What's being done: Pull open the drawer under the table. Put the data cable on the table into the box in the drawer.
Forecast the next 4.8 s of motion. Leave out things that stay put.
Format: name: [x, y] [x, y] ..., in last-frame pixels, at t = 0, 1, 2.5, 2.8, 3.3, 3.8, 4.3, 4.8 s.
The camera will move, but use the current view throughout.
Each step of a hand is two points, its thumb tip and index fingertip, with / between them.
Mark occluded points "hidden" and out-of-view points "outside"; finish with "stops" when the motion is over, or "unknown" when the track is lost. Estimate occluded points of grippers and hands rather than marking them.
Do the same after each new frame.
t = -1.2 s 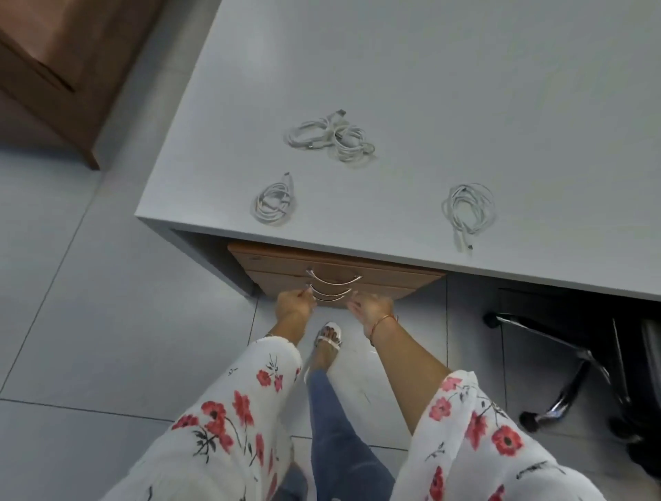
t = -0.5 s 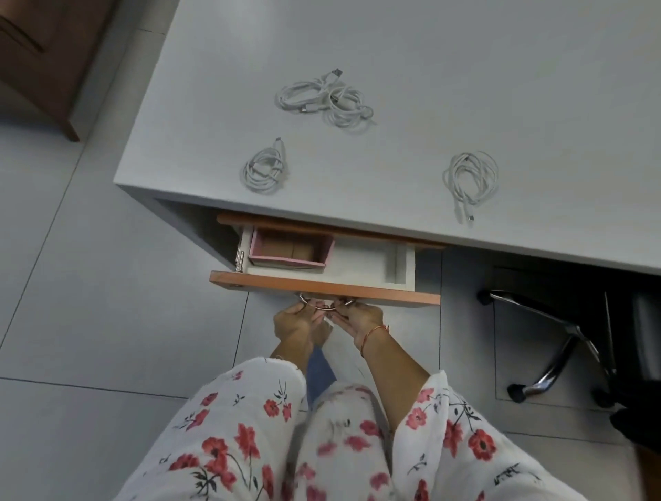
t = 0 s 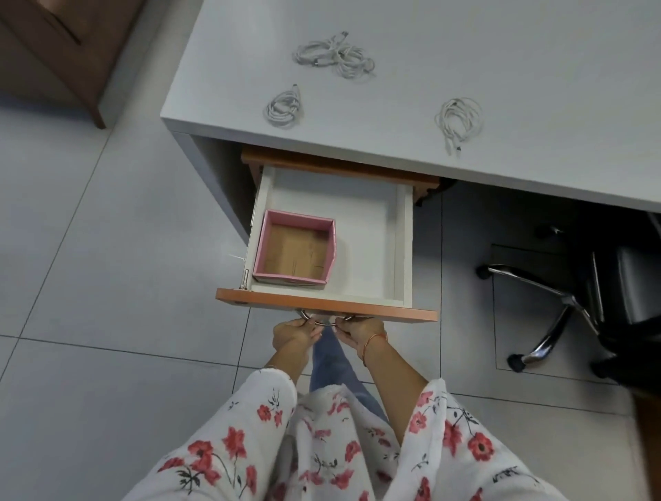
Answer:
white drawer with wooden front: [330, 248] [336, 265] [336, 265] [336, 265] [336, 265] [336, 265] [336, 265] [335, 251]
small coiled white cable: [283, 107] [288, 118] [283, 275] [283, 275] [283, 275] [283, 275] hidden hidden
large coiled white cable: [459, 121] [457, 123] [312, 256] [312, 256] [312, 256] hidden hidden hidden
loosely looped white USB cable: [318, 52] [318, 52] [318, 52] [321, 51] [312, 84] [286, 235] hidden hidden
tightly coiled white cable: [353, 63] [353, 63] [353, 63] [355, 62] [344, 81] [316, 227] hidden hidden
left hand: [317, 326]/[314, 321] [279, 105]/[268, 93] [288, 116]/[289, 120] [302, 45]/[290, 39] [304, 80]/[296, 80] [277, 239]/[267, 235] [284, 254]/[277, 250] [277, 291]/[272, 285]
right hand: [343, 323]/[341, 318] [464, 120]/[482, 128] [340, 116]/[337, 120] [373, 54]/[379, 63] [356, 84]/[361, 78] [331, 216]/[328, 208] [327, 233]/[320, 230] [330, 295]/[334, 294]

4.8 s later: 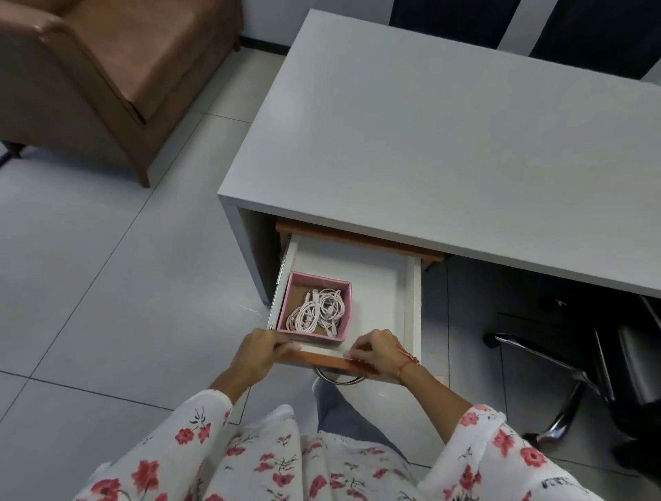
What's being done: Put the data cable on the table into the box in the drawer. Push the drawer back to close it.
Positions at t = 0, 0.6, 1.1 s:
white drawer with wooden front: [347, 310] [348, 301] [350, 278]
left hand: [299, 346]/[294, 340] [288, 313]/[313, 270] [298, 219]/[334, 200]
right hand: [346, 353]/[349, 353] [367, 328]/[370, 275] [396, 250]/[380, 219]

